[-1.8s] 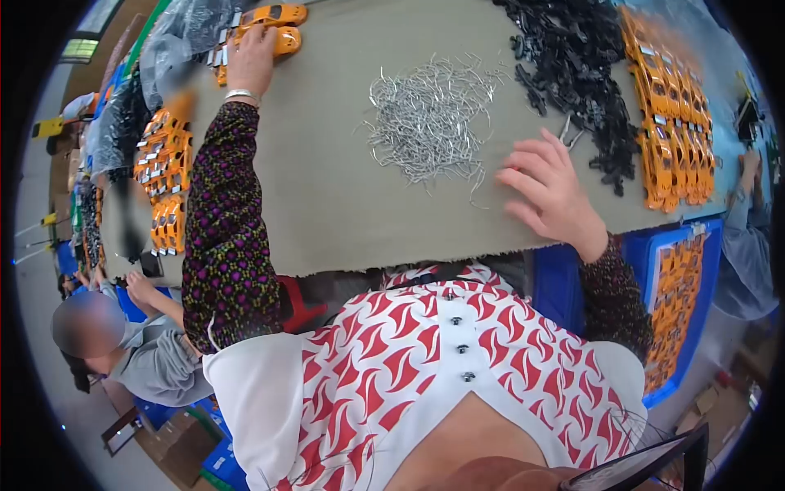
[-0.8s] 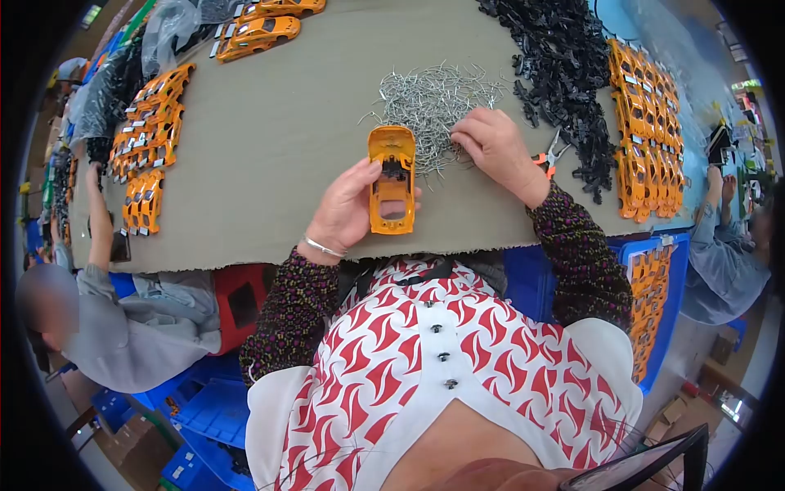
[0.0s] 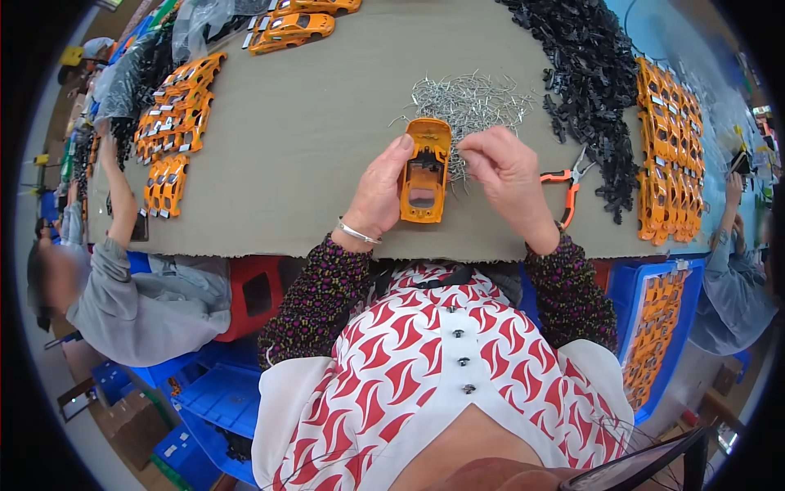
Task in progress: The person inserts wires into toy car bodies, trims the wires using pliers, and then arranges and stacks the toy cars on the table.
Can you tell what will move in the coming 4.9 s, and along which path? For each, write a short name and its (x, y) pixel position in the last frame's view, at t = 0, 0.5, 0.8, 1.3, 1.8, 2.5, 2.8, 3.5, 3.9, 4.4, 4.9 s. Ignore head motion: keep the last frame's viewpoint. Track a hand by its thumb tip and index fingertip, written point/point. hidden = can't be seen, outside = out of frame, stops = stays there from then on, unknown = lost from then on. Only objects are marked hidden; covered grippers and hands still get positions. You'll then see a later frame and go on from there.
orange toy car body: (424, 171) (436, 181) (436, 180) (426, 187) (381, 204) (380, 203) (380, 205) (386, 206) (345, 208) (335, 209) (274, 191)
orange-handled pliers: (570, 179) (570, 179) (570, 179) (570, 179) (558, 205) (459, 157) (448, 159) (446, 178) (469, 174) (484, 157) (545, 207)
bent metal wire: (460, 152) (442, 150) (442, 150) (434, 161) (403, 185) (409, 187) (408, 188) (409, 181) (351, 176) (339, 177) hidden
left hand: (404, 136)/(433, 139) (436, 158)/(442, 140) (438, 162)/(443, 139) (426, 159)/(435, 143) (396, 180)/(408, 174) (404, 183)/(421, 180) (402, 183)/(419, 180) (403, 181)/(412, 177) (350, 175)/(362, 164) (335, 186)/(342, 164) (275, 176)/(274, 155)
right hand: (470, 151)/(464, 143) (459, 153)/(456, 144) (460, 154)/(457, 143) (500, 213)/(496, 165) (554, 220)/(526, 178) (537, 120)/(442, 93) (508, 129)/(438, 121) (492, 179)/(453, 139) (441, 181)/(429, 168) (454, 163)/(440, 151) (500, 233)/(506, 201)

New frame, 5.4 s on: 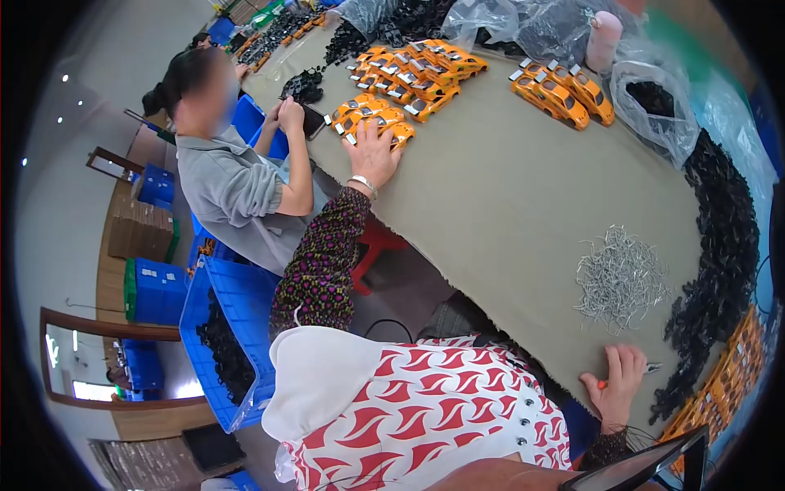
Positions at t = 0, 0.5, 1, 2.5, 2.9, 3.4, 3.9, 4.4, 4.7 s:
orange toy car body: (586, 93) (586, 93) (591, 101) (600, 294) (601, 276) (595, 281) (589, 278) (588, 293) (590, 295)
orange-handled pliers: (626, 376) (633, 377) (650, 367) stops
bent metal wire: hidden hidden hidden (633, 294) (626, 289) (638, 285) (627, 283) (614, 280) (614, 282)
left hand: (397, 153)/(391, 131) (416, 102)/(415, 85) (591, 100)/(602, 87) (606, 287)/(614, 295) (610, 268)/(618, 276) (603, 275)/(609, 280) (602, 253)/(605, 259) (603, 276)/(609, 271) (599, 284)/(608, 274)
right hand: (583, 374)/(612, 349) (606, 365)/(640, 337) (611, 312)/(620, 297) (640, 293)/(643, 281) (632, 299)/(632, 290) (633, 297)/(634, 288) (640, 297)/(639, 292) (619, 294)/(624, 285) (619, 295)/(624, 286)

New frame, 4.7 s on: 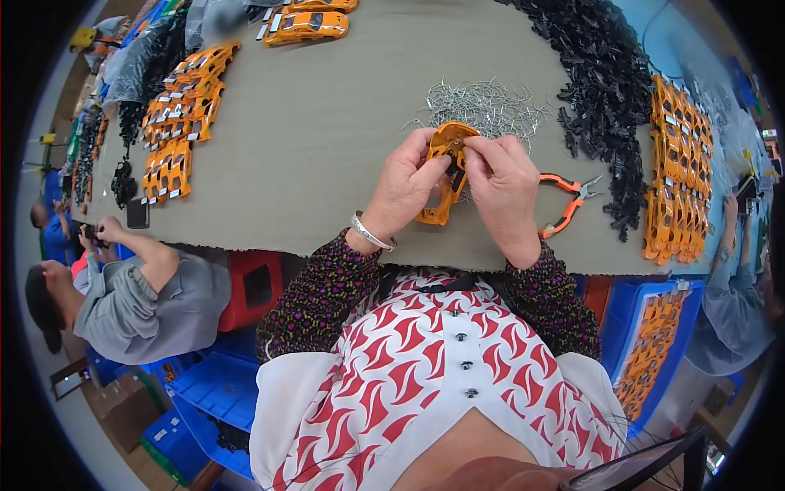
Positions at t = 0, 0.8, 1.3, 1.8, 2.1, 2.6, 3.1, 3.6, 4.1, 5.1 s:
orange toy car body: (445, 173) (410, 191) (401, 199) (399, 200) (400, 201) (402, 204) (400, 207) (249, 165) (146, 175) (148, 169)
orange-handled pliers: (577, 191) (569, 199) (578, 161) (473, 157) (464, 186) (464, 174) (557, 200) (547, 213) stops
bent metal wire: (456, 144) (422, 169) (428, 181) (429, 183) (428, 180) (429, 180) hidden hidden hidden hidden
left hand: (443, 157)/(449, 140) (416, 166)/(428, 157) (422, 177)/(435, 174) (424, 179)/(439, 175) (423, 179)/(436, 174) (419, 182)/(436, 171) (413, 186)/(430, 167) (271, 163)/(261, 137) (168, 167)/(155, 161) (162, 173)/(151, 162)
right hand: (473, 152)/(471, 140) (563, 233)/(550, 182) (615, 164)/(588, 114) (534, 126)/(475, 111) (505, 188)/(479, 151) (507, 166)/(463, 137) (545, 233)/(536, 177) (510, 222)/(519, 201) (507, 218)/(514, 195) (506, 216)/(513, 193)

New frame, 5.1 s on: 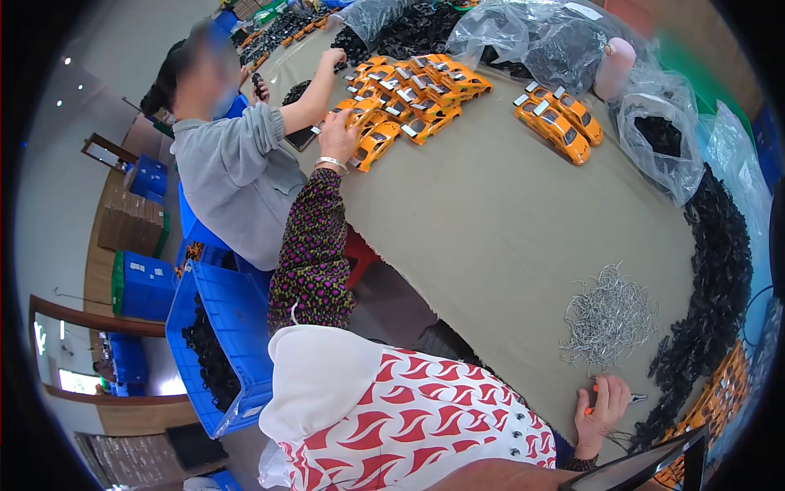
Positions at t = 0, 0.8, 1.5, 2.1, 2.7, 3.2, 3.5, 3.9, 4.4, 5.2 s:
orange toy car body: (553, 130) (553, 130) (563, 143) (555, 284) (534, 282) (559, 311) (577, 304) (575, 325) (574, 319) (579, 331)
orange-handled pliers: (606, 399) (606, 400) (623, 394) stops
bent metal wire: hidden hidden hidden (627, 336) (622, 332) hidden hidden hidden (632, 333) (607, 322)
left hand: (356, 128)/(352, 110) (454, 124)/(468, 96) (545, 151)/(573, 131) (570, 266)/(583, 278) (549, 275)/(556, 296) (570, 322)/(585, 312) (595, 312)/(600, 295) (595, 336)/(601, 324) (595, 311)/(598, 309) (597, 325)/(609, 312)
right hand: (585, 389)/(601, 379) (581, 393)/(606, 378) (585, 344)/(592, 346) (625, 346)/(624, 341) (619, 343)/(618, 337) (610, 337)/(603, 331) (624, 339)/(619, 334) (610, 351)/(613, 352) (630, 340)/(633, 335) (610, 333)/(616, 325)

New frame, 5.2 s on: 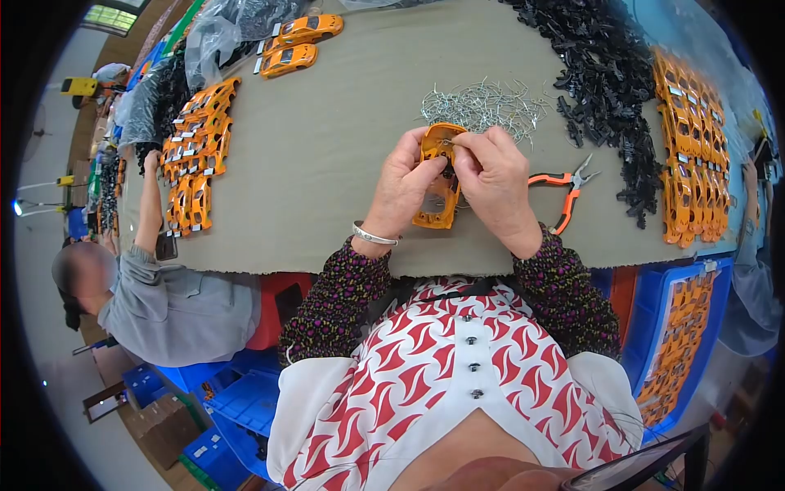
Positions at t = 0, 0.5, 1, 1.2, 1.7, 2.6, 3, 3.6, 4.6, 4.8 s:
orange toy car body: (438, 176) (416, 193) (410, 209) (409, 209) (412, 211) (409, 212) (407, 213) (251, 191) (206, 204) (210, 205)
orange-handled pliers: (572, 183) (572, 183) (589, 163) (533, 155) (462, 161) (523, 188) (542, 216) (533, 211) stops
bent metal wire: (445, 144) (433, 165) (435, 188) (436, 190) (437, 190) (428, 187) (426, 187) hidden hidden hidden
left hand: (442, 155)/(446, 134) (418, 162)/(426, 152) (425, 187)/(438, 183) (428, 188)/(441, 183) (428, 187)/(440, 184) (420, 196)/(436, 178) (419, 196)/(434, 176) (259, 186)/(254, 166) (222, 206)/(208, 198) (225, 205)/(209, 200)
right hand: (463, 148)/(458, 137) (525, 221)/(512, 175) (586, 189)/(566, 142) (618, 132)/(554, 82) (502, 119)/(436, 112) (562, 232)/(520, 181) (513, 216)/(522, 193) (507, 232)/(505, 213) (505, 226)/(502, 202) (509, 223)/(503, 202)

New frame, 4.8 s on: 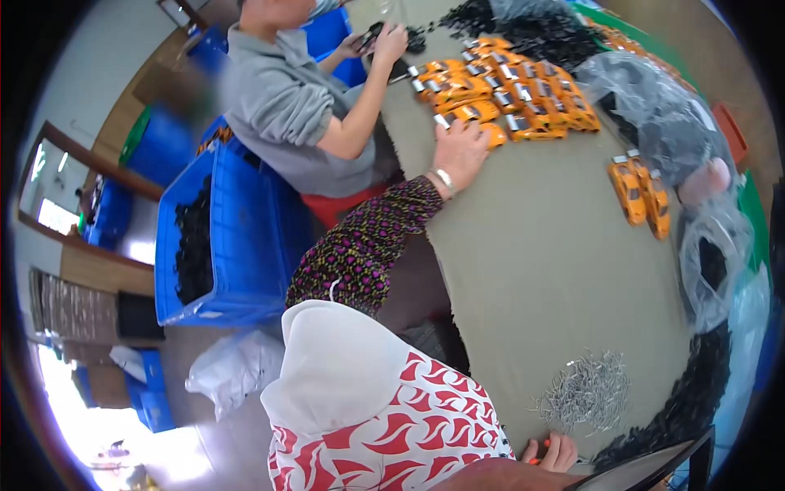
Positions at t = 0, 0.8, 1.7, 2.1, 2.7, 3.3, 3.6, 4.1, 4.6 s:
orange toy car body: (628, 190) (628, 190) (630, 200) (614, 211) (543, 303) (535, 399) (564, 392) (580, 375) (578, 403)
orange-handled pliers: (549, 457) hidden (551, 455) (548, 463) (564, 457) (570, 466) stops
bent metal wire: hidden hidden hidden hidden hidden (587, 391) (603, 410) (605, 420) (605, 418)
left hand: (481, 157)/(484, 136) (480, 150)/(487, 128) (620, 195)/(634, 191) (609, 206)/(614, 200) (555, 312)/(563, 303) (551, 400)/(556, 402) (580, 396)/(584, 399) (603, 370)/(601, 387) (600, 405)/(600, 416)
right hand: (536, 442)/(552, 436) (539, 425)/(553, 417) (532, 446)/(552, 438) (524, 452)/(553, 444) (549, 449)/(566, 441) (583, 398)/(594, 392) (604, 413)/(602, 408) (611, 421)/(610, 411) (604, 425)/(612, 417)

